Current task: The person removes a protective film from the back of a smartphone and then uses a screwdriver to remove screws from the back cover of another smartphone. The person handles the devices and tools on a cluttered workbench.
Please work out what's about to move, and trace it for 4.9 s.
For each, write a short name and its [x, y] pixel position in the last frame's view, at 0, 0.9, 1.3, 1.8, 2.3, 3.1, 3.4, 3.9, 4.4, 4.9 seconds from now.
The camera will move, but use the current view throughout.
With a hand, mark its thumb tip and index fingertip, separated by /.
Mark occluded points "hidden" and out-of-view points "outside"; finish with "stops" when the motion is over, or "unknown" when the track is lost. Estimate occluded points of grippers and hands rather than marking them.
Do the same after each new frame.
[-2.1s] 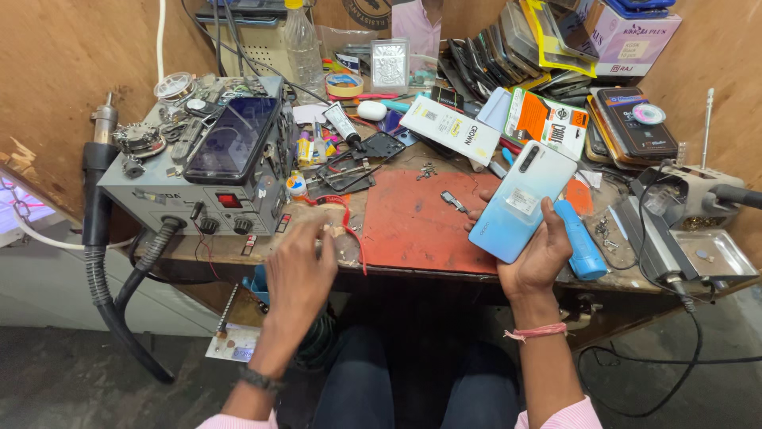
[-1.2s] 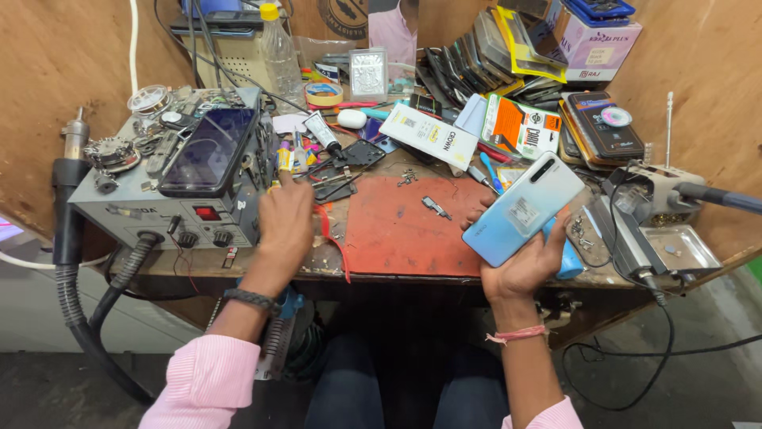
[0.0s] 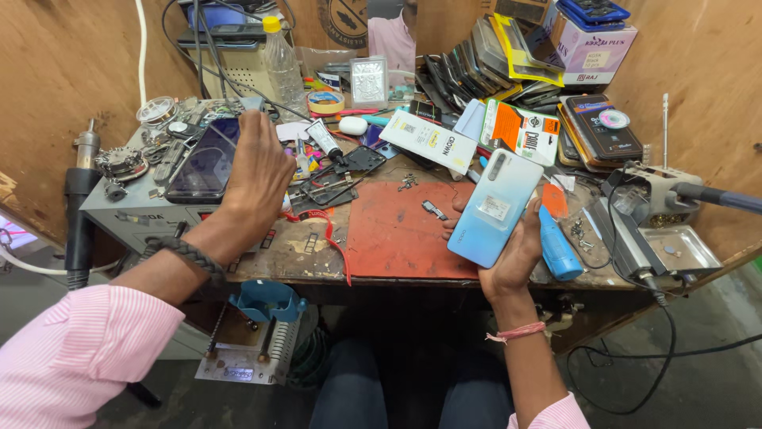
light blue gradient smartphone: [495, 207] [406, 240] [414, 244] [418, 242] [416, 217] [399, 210] stops
small thin metal pry blade: [251, 104] [396, 228] [414, 223] [439, 213] [480, 201] [442, 239] [443, 241] [450, 243] stops
left hand: [266, 171]/[250, 165] [393, 237]/[387, 238] [406, 226]/[402, 221] [420, 224]/[374, 196] [421, 202]/[418, 198] [406, 194]/[403, 190] [408, 194]/[400, 189] [413, 197]/[398, 194] stops
right hand: [545, 200]/[480, 187] [408, 229]/[427, 216] [420, 239]/[423, 213] [439, 215]/[446, 216] [479, 212]/[481, 201] [445, 246]/[450, 238] [446, 247]/[452, 243] stops

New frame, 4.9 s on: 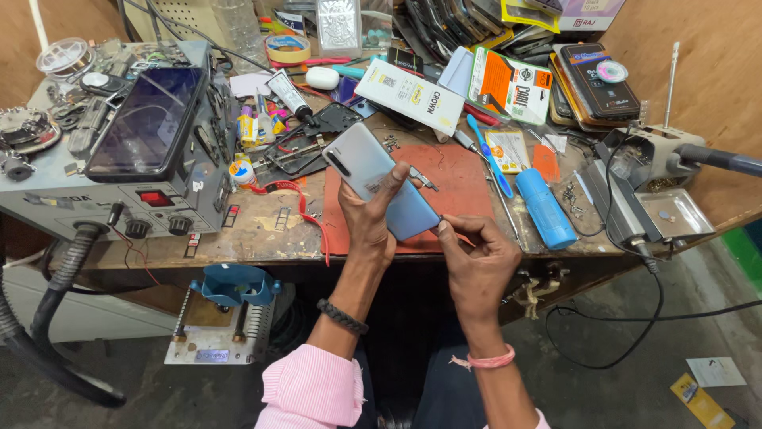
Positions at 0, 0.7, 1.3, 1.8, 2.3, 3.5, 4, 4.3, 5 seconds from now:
small thin metal pry blade: [441, 218] [440, 219] [443, 221] [445, 214] [441, 211] [428, 207] [428, 206] [423, 192] [417, 188]
left hand: [404, 169]/[384, 163] [407, 170]/[388, 165] [413, 170]/[394, 162] [409, 169]/[400, 165] [403, 164]/[390, 156] [395, 174]/[393, 170] [389, 177]/[395, 168] [394, 185]/[398, 172] [394, 187]/[397, 176]
right hand: [441, 222]/[447, 217] [440, 225]/[445, 219] [444, 227]/[445, 220] [449, 222]/[455, 213] [441, 218]/[447, 208] [431, 217]/[438, 201] [433, 216]/[439, 202] [428, 204]/[433, 189] [421, 199]/[426, 184]

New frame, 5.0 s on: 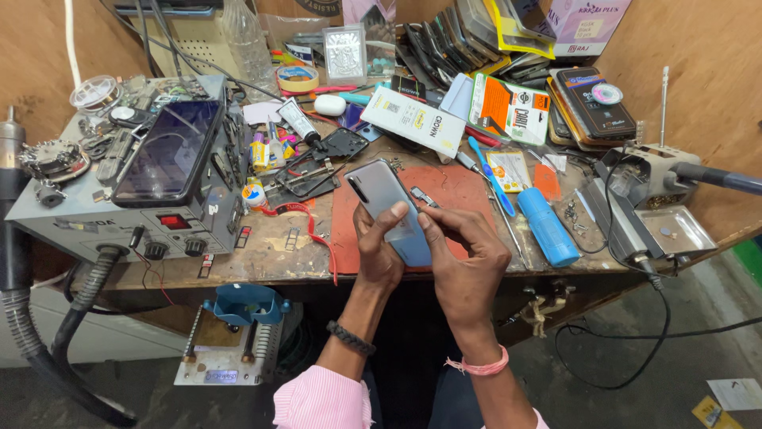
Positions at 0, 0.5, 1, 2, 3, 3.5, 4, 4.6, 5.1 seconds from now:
light blue gradient smartphone: [391, 212] [399, 216] [407, 217] [415, 214] [416, 209] stops
small thin metal pry blade: [419, 210] [427, 220] [440, 231] [452, 251] [455, 264] [453, 262] [451, 256] [460, 275] [454, 275]
left hand: [398, 209]/[400, 198] [401, 211]/[402, 201] [413, 211]/[414, 204] [423, 205]/[420, 194] [423, 198]/[420, 194] [428, 196]/[422, 189] stops
right hand: [423, 220]/[428, 206] [431, 229]/[431, 215] [444, 239]/[445, 230] [459, 259]/[456, 250] [463, 271]/[461, 263] [460, 268]/[457, 259] [458, 265]/[455, 255] [466, 266]/[462, 255] [457, 264]/[456, 251]

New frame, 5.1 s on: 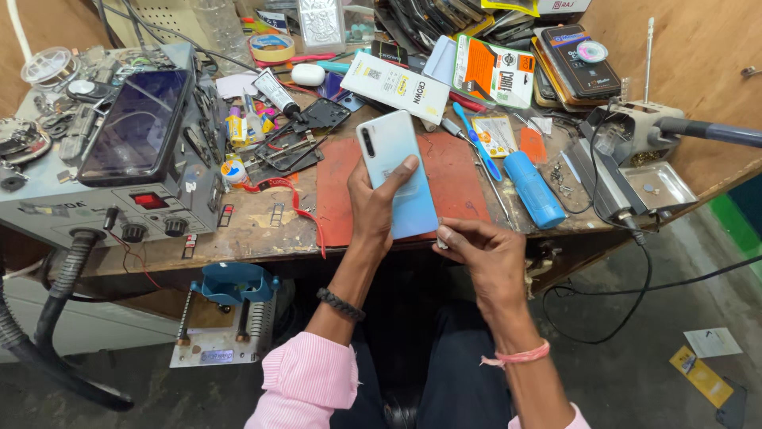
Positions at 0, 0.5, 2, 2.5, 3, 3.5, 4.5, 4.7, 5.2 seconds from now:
light blue gradient smartphone: [396, 175] [405, 179] [433, 185] [447, 202] [438, 177] [444, 178] [438, 185] [437, 185] [436, 194]
small thin metal pry blade: [442, 243] [451, 246] [448, 250] [484, 218] [504, 199] hidden hidden hidden hidden
left hand: [411, 159]/[404, 154] [419, 166]/[415, 157] [448, 184]/[415, 159] [433, 209]/[427, 195] [416, 219]/[412, 201] [443, 243]/[433, 211] [433, 243]/[428, 224] [431, 244]/[426, 226] [392, 206]/[391, 199]
right hand: [445, 232]/[444, 219] [452, 234]/[446, 225] [447, 237]/[440, 234] [488, 222]/[478, 212] [507, 196]/[499, 217] [449, 137]/[434, 164] [428, 161]/[439, 166] [430, 162]/[438, 166] [437, 176]/[425, 161]

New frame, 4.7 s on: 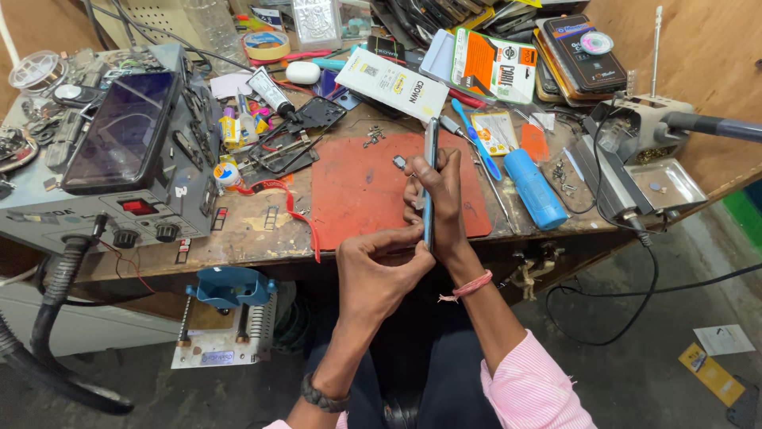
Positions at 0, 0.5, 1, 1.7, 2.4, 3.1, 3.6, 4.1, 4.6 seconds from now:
light blue gradient smartphone: [430, 185] [428, 194] [419, 194] [402, 163] stops
left hand: [424, 246]/[419, 227] [383, 207]/[382, 199] [411, 161]/[407, 132] [407, 149]/[400, 124] [408, 150]/[399, 125] stops
right hand: [421, 161]/[431, 165] [428, 176]/[417, 160] [480, 163]/[427, 150] [446, 143]/[445, 126] [440, 146]/[443, 129] [446, 148]/[440, 132] [442, 147]/[436, 126] [442, 142]/[433, 124] [449, 138]/[440, 130]

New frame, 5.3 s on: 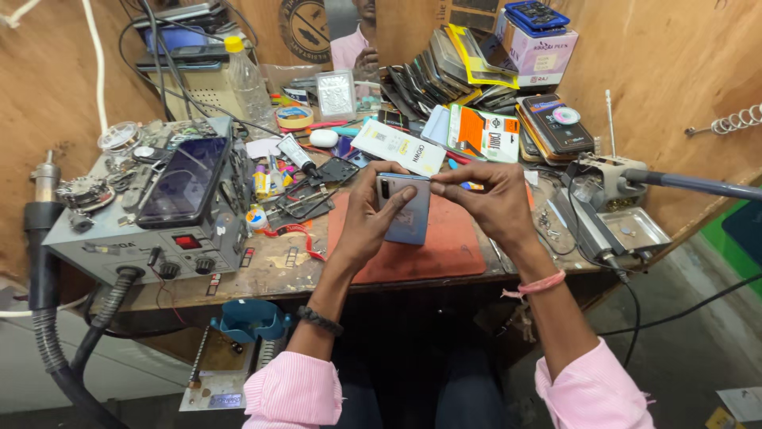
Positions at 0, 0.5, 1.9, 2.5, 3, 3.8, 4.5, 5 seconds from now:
small thin metal pry blade: [430, 181] [433, 186] [432, 205] [422, 203] [420, 197] [417, 192] [416, 191] [425, 189]
left hand: [413, 190]/[404, 175] [415, 193]/[407, 179] [415, 193]/[405, 181] [408, 201]/[420, 172] [407, 200]/[415, 171] [405, 200]/[409, 173] [403, 201]/[408, 174] [411, 206]/[416, 170]
right hand: [440, 191]/[439, 179] [441, 196]/[441, 183] [439, 213]/[437, 201] [428, 209]/[426, 198] [427, 204]/[426, 193] [423, 200]/[423, 189] [424, 198]/[422, 187] [432, 200]/[433, 188]

